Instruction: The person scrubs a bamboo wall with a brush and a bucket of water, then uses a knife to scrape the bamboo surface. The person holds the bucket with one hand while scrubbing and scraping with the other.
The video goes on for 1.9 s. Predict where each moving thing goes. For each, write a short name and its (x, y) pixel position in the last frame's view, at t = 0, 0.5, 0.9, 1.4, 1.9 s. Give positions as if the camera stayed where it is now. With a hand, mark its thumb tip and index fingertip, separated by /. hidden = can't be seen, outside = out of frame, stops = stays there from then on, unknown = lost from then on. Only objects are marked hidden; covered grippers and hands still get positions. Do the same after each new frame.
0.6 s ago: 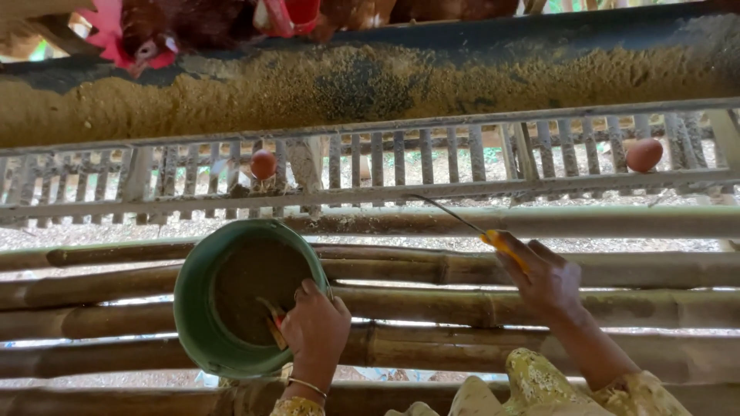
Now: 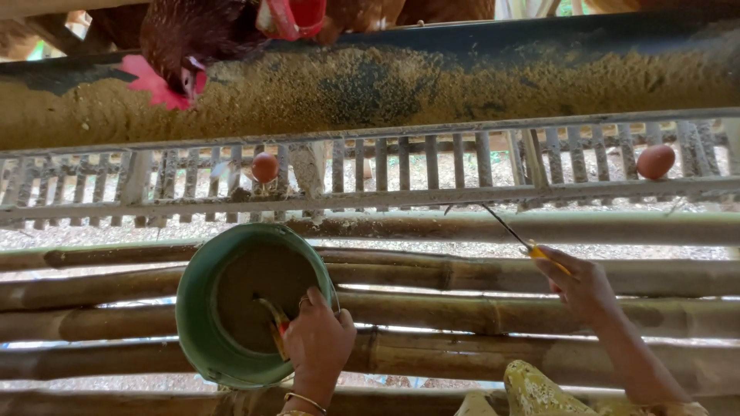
curved knife with yellow handle: (524, 245) (482, 233) (440, 249) (396, 231) (404, 232)
right hand: (544, 265)/(541, 249) (496, 252)/(493, 238) (457, 271)/(457, 253) (421, 251)/(415, 232) (428, 244)/(423, 230)

